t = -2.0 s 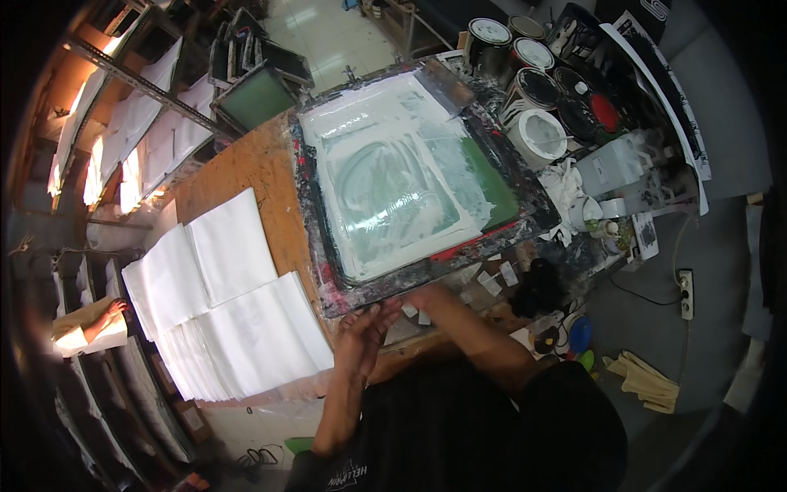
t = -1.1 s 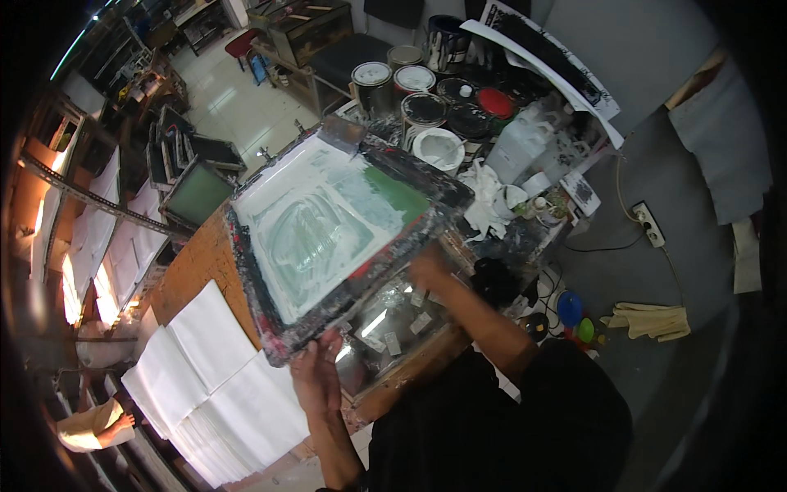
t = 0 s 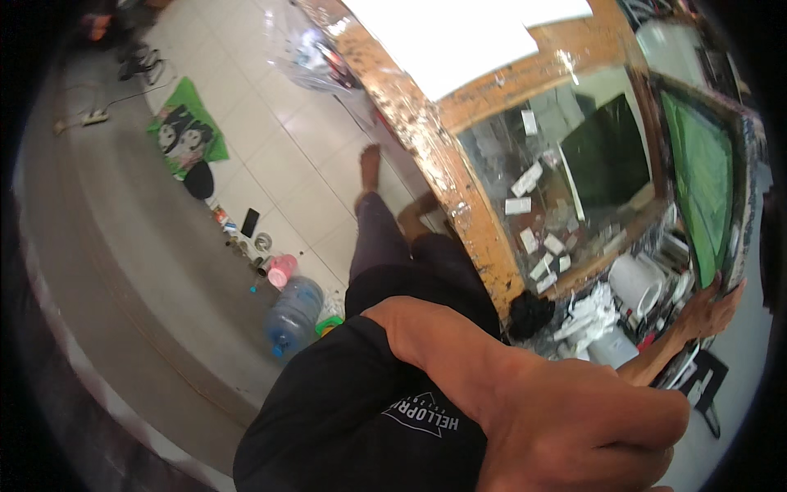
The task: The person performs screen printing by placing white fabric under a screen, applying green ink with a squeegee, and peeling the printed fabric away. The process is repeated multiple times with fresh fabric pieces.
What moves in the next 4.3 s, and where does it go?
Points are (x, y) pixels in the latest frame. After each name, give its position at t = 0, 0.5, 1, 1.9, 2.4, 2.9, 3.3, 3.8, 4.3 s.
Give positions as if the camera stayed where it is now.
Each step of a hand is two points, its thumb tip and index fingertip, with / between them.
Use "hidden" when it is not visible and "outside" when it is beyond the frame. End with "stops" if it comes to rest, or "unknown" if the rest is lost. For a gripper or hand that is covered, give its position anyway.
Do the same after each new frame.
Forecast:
screen printing frame: (707, 184) (702, 194) (697, 196) (679, 194) (675, 180) (682, 185) (710, 185) (745, 187) (734, 172)
bundle of white fabric: hidden hidden hidden outside outside (430, 4) (624, 16) (631, 161) (580, 139)
left hand: outside outside/(388, 4) unknown
right hand: (722, 272)/(740, 277) (712, 301)/(734, 303) (708, 306)/(729, 307) (688, 312)/(710, 312) (683, 304)/(709, 299) (683, 299)/(710, 287) (710, 280)/(737, 271) unknown

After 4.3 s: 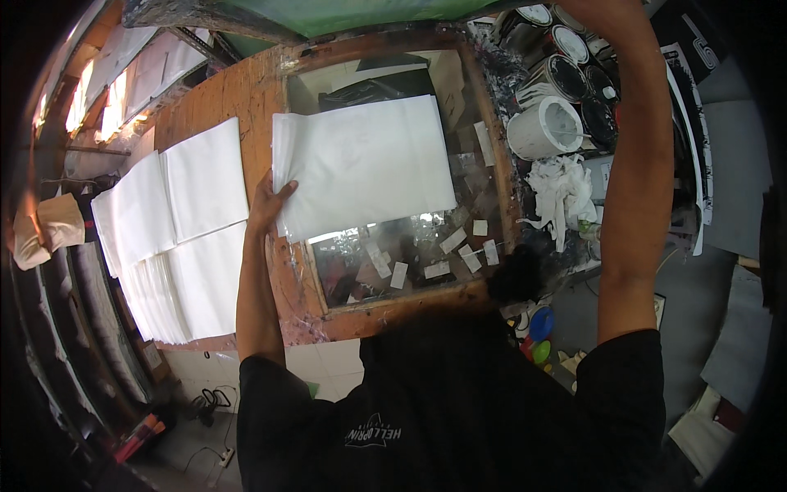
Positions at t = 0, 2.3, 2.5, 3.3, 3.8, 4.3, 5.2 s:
screen printing frame: (338, 12) (348, 16) (346, 10) (413, 1) (374, 7) (423, 41) (433, 92)
left hand: (297, 182)/(288, 167) (402, 155)/(386, 125) (414, 150)/(406, 121) (511, 276)/(520, 265) (497, 301)/(507, 281) (371, 202)/(387, 195) (277, 172)/(290, 181)
right hand: outside outside outside outside outside (490, 43)/outside unknown

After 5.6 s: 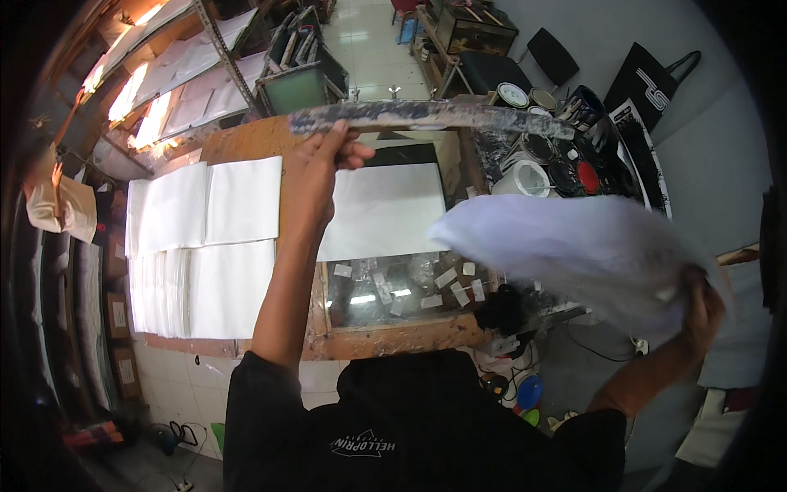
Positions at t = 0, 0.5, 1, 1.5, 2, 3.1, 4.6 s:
screen printing frame: (424, 119) (417, 102) (420, 135) (407, 192) (405, 192) (405, 194) (412, 194)
squeegee: (463, 108) (463, 108) (463, 108) (458, 125) (420, 127) (398, 128) (404, 117)
white paper sheet: (572, 252) (406, 231) (429, 282) stops
left hand: (344, 121)/(356, 135) (339, 100)/(350, 124) (334, 186)/(346, 205) (365, 286)/(370, 285) (373, 293)/(373, 293) (372, 296)/(374, 298) (363, 274)/(369, 276)
right hand: (690, 272)/(692, 260) (444, 179)/(446, 181) (473, 219)/(477, 218) (460, 141)/(475, 127) (430, 139)/(428, 128) (403, 135)/(396, 130) (577, 224)/(604, 224)

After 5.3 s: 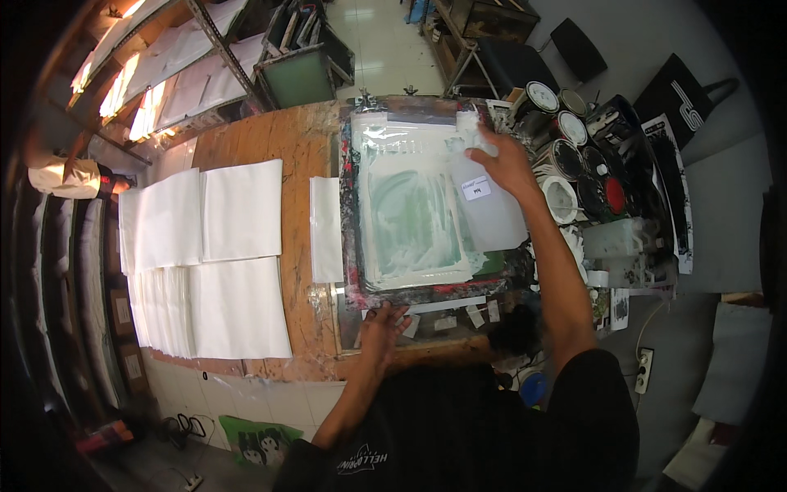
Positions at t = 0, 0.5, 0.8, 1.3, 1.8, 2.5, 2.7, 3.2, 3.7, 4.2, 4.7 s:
squeegee: (422, 117) (422, 117) (422, 117) (422, 117) (422, 117) (415, 116) (422, 138) (430, 127) (421, 121) (431, 142) (434, 157)
translucent plastic jug: (484, 191) (477, 182) (491, 187) (633, 241) (608, 239) stops
right hand: (469, 154)/(480, 125) (442, 160)/(440, 137) (460, 161)/(456, 131) (646, 245)/(673, 229) (605, 248)/(630, 243) (427, 119)/(424, 89) (443, 146)/(434, 129) (444, 134)/(434, 123) (438, 125)/(426, 115) (441, 153)/(437, 144) (453, 169)/(437, 153)

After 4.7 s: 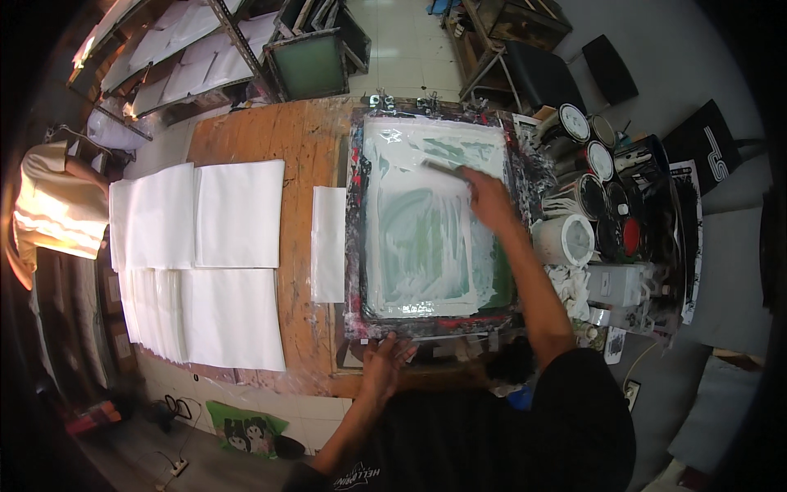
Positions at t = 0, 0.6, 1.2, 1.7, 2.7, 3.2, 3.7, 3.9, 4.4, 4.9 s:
squeegee: (456, 173) (427, 136) (428, 136) (464, 141) (438, 171) (427, 306) (429, 180) (432, 263) (427, 302) (425, 216)
right hand: (475, 190)/(460, 171) (438, 144)/(424, 130) (443, 139)/(427, 126) (472, 155)/(469, 144) (458, 183)/(445, 166) (438, 318)/(421, 300) (437, 190)/(423, 178) (447, 276)/(432, 260) (437, 313)/(423, 297) (430, 224)/(416, 212)

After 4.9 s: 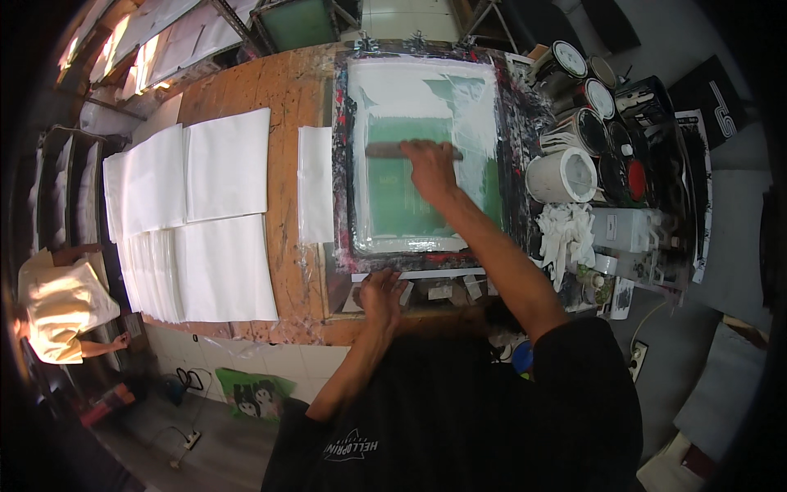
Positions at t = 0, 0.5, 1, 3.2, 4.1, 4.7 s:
screen printing frame: (424, 157) (425, 158) (431, 161) (458, 147) (473, 148) (449, 156)
squeegee: (413, 151) (406, 62) (419, 47) stops
left hand: (378, 269)/(384, 267) (385, 275)/(382, 274) (380, 272)/(374, 275) (295, 214)/(319, 183) (324, 206)/(347, 186) (363, 256)/(374, 249)
right hand: (420, 160)/(404, 149) (417, 68)/(405, 49) (467, 19)/outside (719, 257)/(726, 252) (633, 237)/(629, 230) (444, 204)/(414, 191)

